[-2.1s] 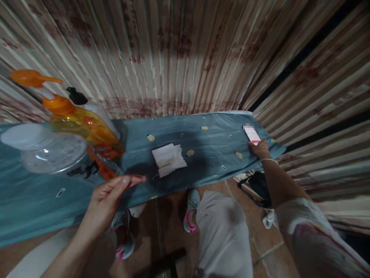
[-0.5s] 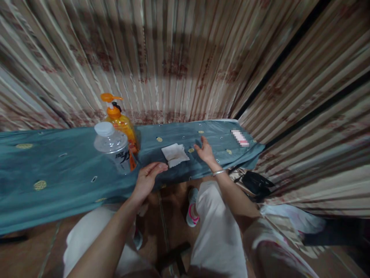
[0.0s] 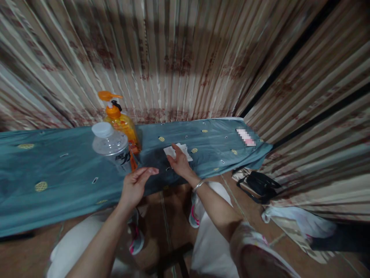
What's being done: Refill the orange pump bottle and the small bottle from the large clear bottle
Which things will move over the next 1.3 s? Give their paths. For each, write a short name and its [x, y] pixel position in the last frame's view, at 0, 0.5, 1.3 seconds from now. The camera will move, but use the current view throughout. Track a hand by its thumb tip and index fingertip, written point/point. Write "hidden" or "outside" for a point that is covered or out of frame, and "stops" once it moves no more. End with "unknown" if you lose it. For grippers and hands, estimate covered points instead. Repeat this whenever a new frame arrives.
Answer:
right hand: [165, 156]/[168, 144] [154, 156]/[154, 144] [157, 152]/[157, 139]

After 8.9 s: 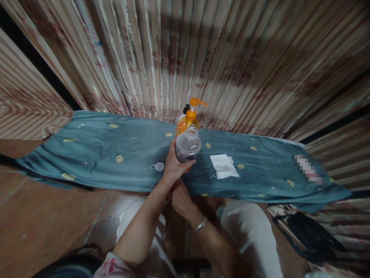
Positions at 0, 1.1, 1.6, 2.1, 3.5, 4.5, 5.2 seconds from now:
translucent orange bottle: [188, 127] [194, 125] [209, 146] [212, 153] stops
orange pump head with tube: [193, 108] [206, 105] [230, 119] [228, 130] [231, 131] stops
left hand: [194, 161]/[178, 138] [181, 155]/[165, 136] [218, 183]/[209, 155] [217, 168]/[198, 139] stops
right hand: [163, 187]/[154, 183] [192, 112]/[197, 113] [214, 125]/[221, 128] [214, 137]/[219, 134] [217, 142]/[220, 136] [221, 141]/[224, 134] [223, 142]/[224, 136]

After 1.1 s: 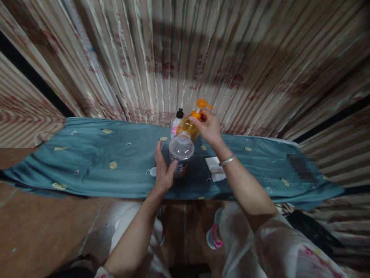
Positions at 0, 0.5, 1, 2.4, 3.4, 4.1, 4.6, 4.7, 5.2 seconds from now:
translucent orange bottle: [188, 129] [204, 150] [207, 156] stops
orange pump head with tube: [199, 109] [222, 122] [222, 133] stops
left hand: [176, 160]/[159, 141] [213, 187]/[203, 159] [213, 171]/[193, 143] stops
right hand: [185, 116]/[190, 117] [208, 129]/[214, 131] [207, 141]/[213, 138] [210, 146]/[214, 139] [214, 145]/[218, 138] [216, 146]/[217, 140] [215, 146]/[218, 140] [216, 147]/[217, 138] [216, 147]/[216, 137]

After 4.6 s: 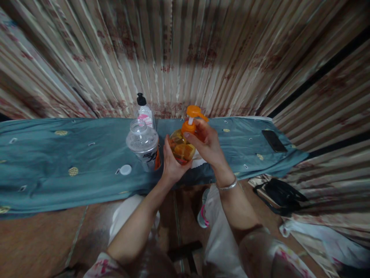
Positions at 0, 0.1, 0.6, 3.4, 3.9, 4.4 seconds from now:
translucent orange bottle: [182, 146] [182, 146] [182, 146] hidden [186, 154] [187, 152]
orange pump head with tube: [191, 119] [191, 119] [190, 119] hidden [219, 137] [219, 137]
right hand: [177, 134]/[185, 126] [177, 135]/[184, 124] [177, 135]/[182, 123] [208, 135]/[206, 125] [177, 171]/[183, 147] [178, 168]/[182, 151]

